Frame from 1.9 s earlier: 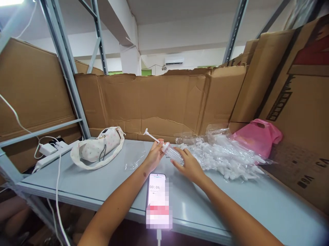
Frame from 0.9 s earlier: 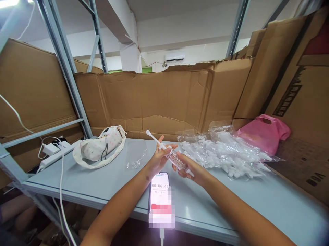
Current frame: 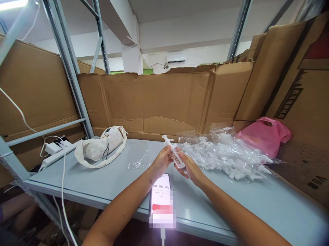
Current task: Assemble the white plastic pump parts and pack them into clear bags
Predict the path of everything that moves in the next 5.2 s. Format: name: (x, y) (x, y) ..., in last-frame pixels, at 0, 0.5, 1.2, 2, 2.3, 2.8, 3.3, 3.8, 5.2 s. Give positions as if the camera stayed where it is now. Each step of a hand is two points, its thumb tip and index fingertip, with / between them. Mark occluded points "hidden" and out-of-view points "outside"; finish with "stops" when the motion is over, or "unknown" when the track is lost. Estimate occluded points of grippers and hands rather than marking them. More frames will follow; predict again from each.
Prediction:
white plunger with ring-handled cap: (169, 143) (165, 149) (173, 141) (187, 150) (186, 149) (185, 150) (186, 149) (195, 142) (199, 145)
clear graduated syringe barrel: (177, 158) (174, 164) (173, 155) (178, 153) (179, 153) (175, 156) (175, 155) (179, 143) (183, 152)
clear plastic bag: (139, 161) (139, 161) (139, 161) (139, 161) (139, 161) (145, 161) (140, 150) (109, 219) (145, 197)
left hand: (171, 145)/(177, 148) (175, 152)/(174, 152) (179, 155)/(180, 150) (178, 156)/(173, 153) (174, 152)/(172, 155) (139, 165)/(140, 162) (129, 154)/(132, 155) (127, 137)/(128, 142) (171, 153)/(171, 152)
right hand: (180, 152)/(175, 163) (171, 162)/(168, 158) (191, 147)/(180, 155) (192, 142)/(187, 151) (189, 146)/(185, 152) (189, 145)/(184, 148) (189, 146)/(185, 148) (206, 136)/(198, 137) (207, 136)/(199, 143)

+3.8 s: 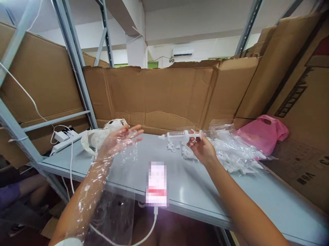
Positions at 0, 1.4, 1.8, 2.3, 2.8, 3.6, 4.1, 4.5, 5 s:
white plunger with ring-handled cap: (192, 135) (195, 138) (193, 139) (192, 140) (193, 139) (189, 141) (175, 157) (170, 166) (172, 166)
clear graduated syringe barrel: (176, 136) (179, 144) (179, 148) (179, 149) (180, 147) (178, 152) (166, 169) (161, 177) (162, 178)
clear plastic bag: (111, 188) (139, 179) (148, 185) (155, 184) (154, 183) (146, 181) (152, 180) stops
left hand: (128, 128)/(128, 132) (168, 145)/(168, 144) (165, 148)/(168, 135) (165, 144)/(174, 141) (168, 149)/(176, 143) (173, 149)/(180, 144) (170, 143)/(175, 137) stops
right hand: (202, 130)/(194, 131) (203, 130)/(195, 136) (200, 132)/(193, 137) (199, 131)/(192, 137) (200, 130)/(194, 136) (191, 135)/(188, 140) (179, 143)/(174, 151) (173, 154)/(169, 157) (174, 155)/(177, 159)

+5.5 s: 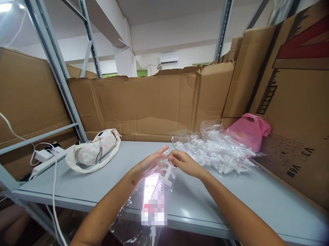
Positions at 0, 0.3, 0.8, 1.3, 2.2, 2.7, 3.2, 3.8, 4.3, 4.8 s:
white plunger with ring-handled cap: (168, 176) (168, 179) (168, 180) (155, 167) (129, 202) (166, 174) (167, 176) (171, 192) (175, 204) (179, 221)
clear graduated syringe barrel: (159, 193) (161, 197) (158, 197) (148, 194) (128, 245) (164, 203) (159, 196) (170, 220) (171, 236) outside
clear plastic bag: (147, 201) (150, 199) (149, 198) (144, 179) (125, 218) (165, 184) (163, 182) (167, 198) (171, 207) (173, 222)
left hand: (165, 153)/(169, 147) (172, 190)/(161, 144) (159, 193)/(155, 151) (149, 186)/(126, 152) (134, 152)/(136, 155) (157, 175)/(150, 156) (158, 178)/(156, 179) (157, 162)/(153, 150) (153, 167)/(161, 160) (149, 184)/(157, 186)
right hand: (169, 157)/(172, 164) (170, 155)/(173, 160) (177, 165)/(175, 165) (161, 141)/(160, 147) (169, 177)/(155, 143) (173, 174)/(173, 164) (174, 182)/(166, 172) (171, 180)/(171, 173) (193, 170)/(189, 161) (223, 189)/(198, 186)

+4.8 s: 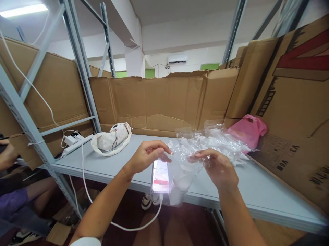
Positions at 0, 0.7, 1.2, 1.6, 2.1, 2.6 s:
white plunger with ring-handled cap: (185, 174) (182, 173) (185, 171) (190, 163) (193, 161) (186, 154)
clear graduated syringe barrel: (178, 191) (177, 192) (183, 187) (186, 178) (190, 175) (182, 167)
clear plastic bag: (181, 174) (179, 182) (183, 177) (185, 165) (189, 160) (185, 153)
left hand: (166, 151)/(171, 155) (181, 157)/(179, 158) (179, 154)/(178, 159) (174, 138)/(172, 142) (181, 144)/(186, 134) (179, 124)/(178, 130)
right hand: (215, 157)/(198, 157) (193, 162)/(184, 158) (189, 156)/(189, 156) (199, 144)/(201, 144) (202, 139)/(201, 144) (196, 146)/(204, 129)

